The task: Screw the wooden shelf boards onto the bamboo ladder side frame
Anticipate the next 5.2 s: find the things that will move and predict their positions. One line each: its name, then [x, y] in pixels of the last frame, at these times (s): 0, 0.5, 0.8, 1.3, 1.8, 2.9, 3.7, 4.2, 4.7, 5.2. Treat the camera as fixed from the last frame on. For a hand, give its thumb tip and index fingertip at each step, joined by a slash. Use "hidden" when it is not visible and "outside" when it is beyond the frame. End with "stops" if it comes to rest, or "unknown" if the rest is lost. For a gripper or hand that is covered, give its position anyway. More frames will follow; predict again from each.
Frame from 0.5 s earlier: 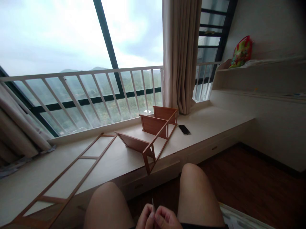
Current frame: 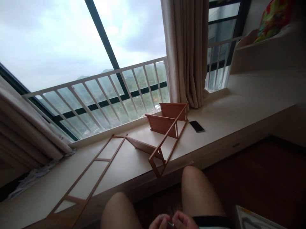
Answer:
small screwdriver: [165, 205] [166, 189] [173, 165] [167, 152] stops

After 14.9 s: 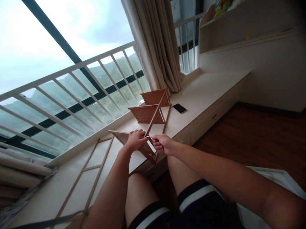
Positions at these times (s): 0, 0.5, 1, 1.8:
small screwdriver: [152, 139] [151, 138] [151, 138] [165, 147]
right hand: [151, 138]/[156, 141] [150, 137]/[155, 141] [150, 137]/[156, 142] [165, 147]/[168, 154]

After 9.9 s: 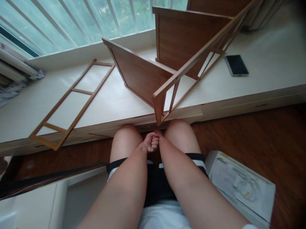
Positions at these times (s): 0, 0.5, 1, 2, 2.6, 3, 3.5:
wooden shelf unit with bamboo side frame: [184, 57] [184, 57] [178, 56] [177, 58] stops
left hand: [158, 136]/[151, 139] [157, 135]/[151, 144] [160, 120]/[165, 119] [161, 121]/[159, 126] [159, 120]/[161, 120] stops

